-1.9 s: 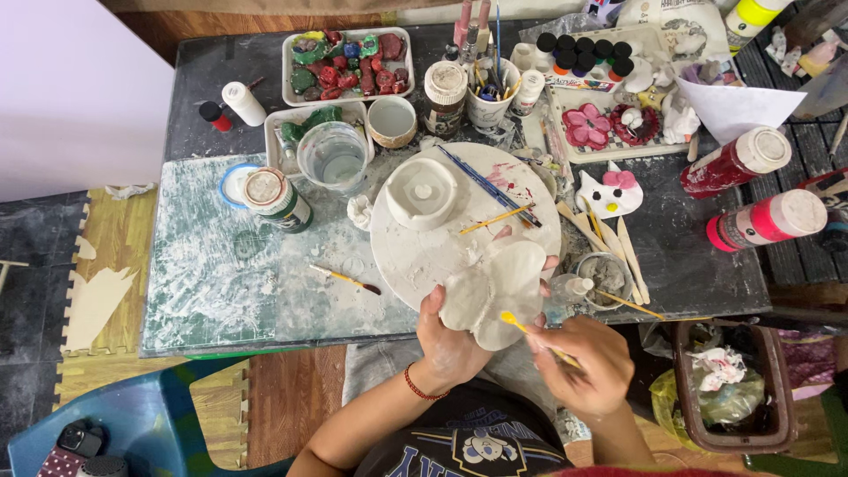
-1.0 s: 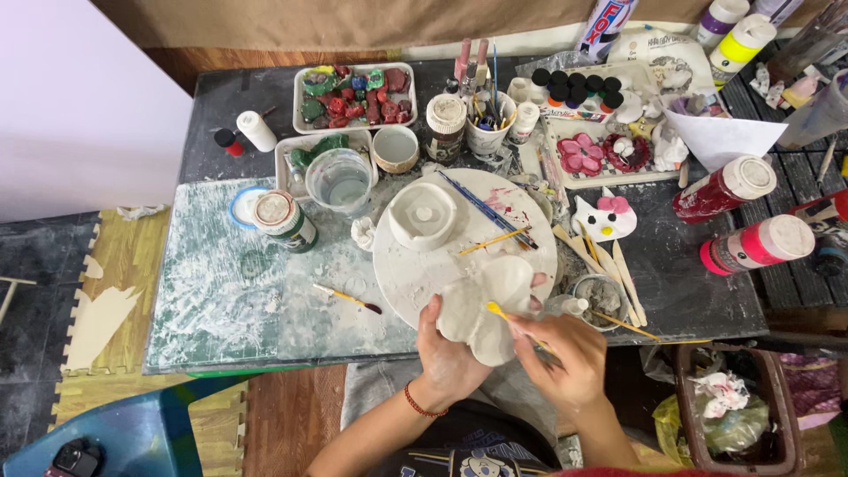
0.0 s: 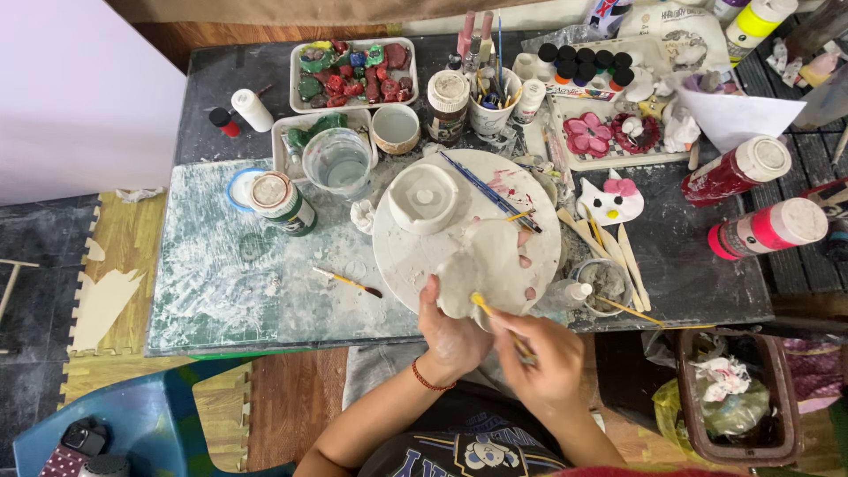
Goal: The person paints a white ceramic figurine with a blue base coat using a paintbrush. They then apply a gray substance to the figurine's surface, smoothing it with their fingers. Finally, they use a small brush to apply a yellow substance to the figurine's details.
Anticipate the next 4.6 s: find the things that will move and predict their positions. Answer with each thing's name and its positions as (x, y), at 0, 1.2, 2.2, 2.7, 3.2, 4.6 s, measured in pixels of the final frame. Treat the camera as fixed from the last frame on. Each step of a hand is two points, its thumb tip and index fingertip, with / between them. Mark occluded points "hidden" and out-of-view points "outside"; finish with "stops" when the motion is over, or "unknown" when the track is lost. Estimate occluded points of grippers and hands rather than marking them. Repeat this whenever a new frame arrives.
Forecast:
yellow paintbrush: (509, 333) (512, 349) (516, 352) (529, 351) stops
left hand: (424, 277)/(486, 229) (421, 281)/(489, 232) (434, 281)/(482, 222) (439, 276)/(470, 220) (456, 285)/(444, 227) (461, 271)/(439, 236)
right hand: (498, 327)/(503, 313) (502, 341)/(503, 328) (506, 346)/(509, 330) (515, 349)/(519, 334) (512, 336)/(516, 324) (520, 335)/(522, 326)

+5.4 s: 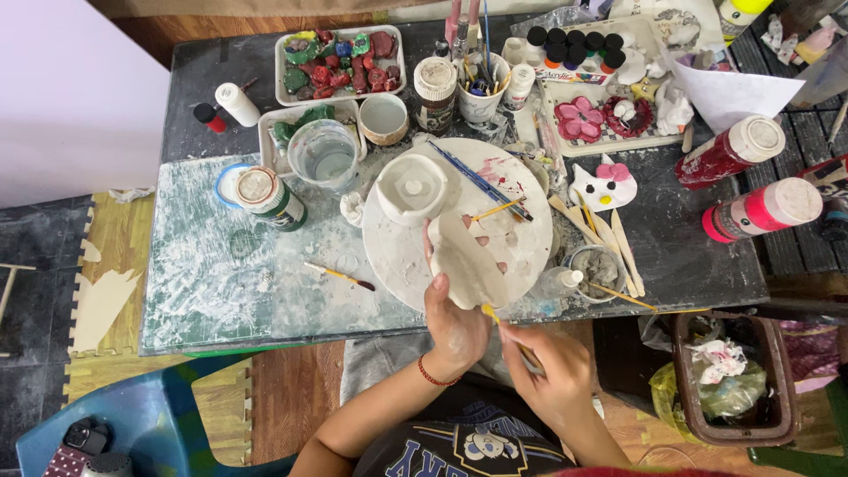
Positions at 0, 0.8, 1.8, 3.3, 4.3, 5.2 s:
white clay dish with blue patch: (465, 261) (475, 272) (485, 276) (486, 277) (483, 275) (470, 272)
yellow paintbrush: (515, 342) (512, 343) (528, 349) (528, 344) (529, 344) (568, 354)
left hand: (442, 275)/(441, 221) (417, 286)/(454, 208) (442, 296)/(464, 211) (428, 275)/(505, 226) (426, 273)/(492, 218) (458, 269)/(433, 232)
right hand: (508, 336)/(512, 327) (505, 339)/(509, 332) (519, 351)/(520, 339) (513, 339)/(517, 326) (517, 337)/(525, 332) (497, 329)/(545, 337)

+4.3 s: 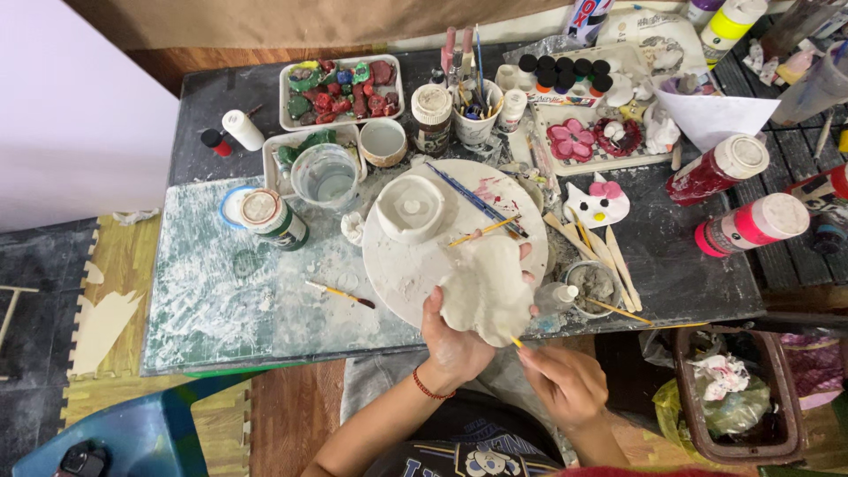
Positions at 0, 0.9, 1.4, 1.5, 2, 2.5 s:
white clay dish with blue patch: (486, 289) (473, 287) (499, 282) (502, 286) (480, 300) (469, 299)
yellow paintbrush: (533, 358) (571, 368) (592, 320) (595, 320) (574, 330) (657, 385)
left hand: (431, 286)/(494, 235) (462, 283)/(438, 249) (477, 307)/(445, 249) (481, 294)/(462, 250) (489, 301)/(487, 287) (479, 302)/(488, 271)
right hand: (520, 351)/(528, 346) (501, 344)/(547, 351) (537, 314)/(569, 331) (540, 318)/(573, 332) (514, 334)/(551, 341) (591, 337)/(630, 362)

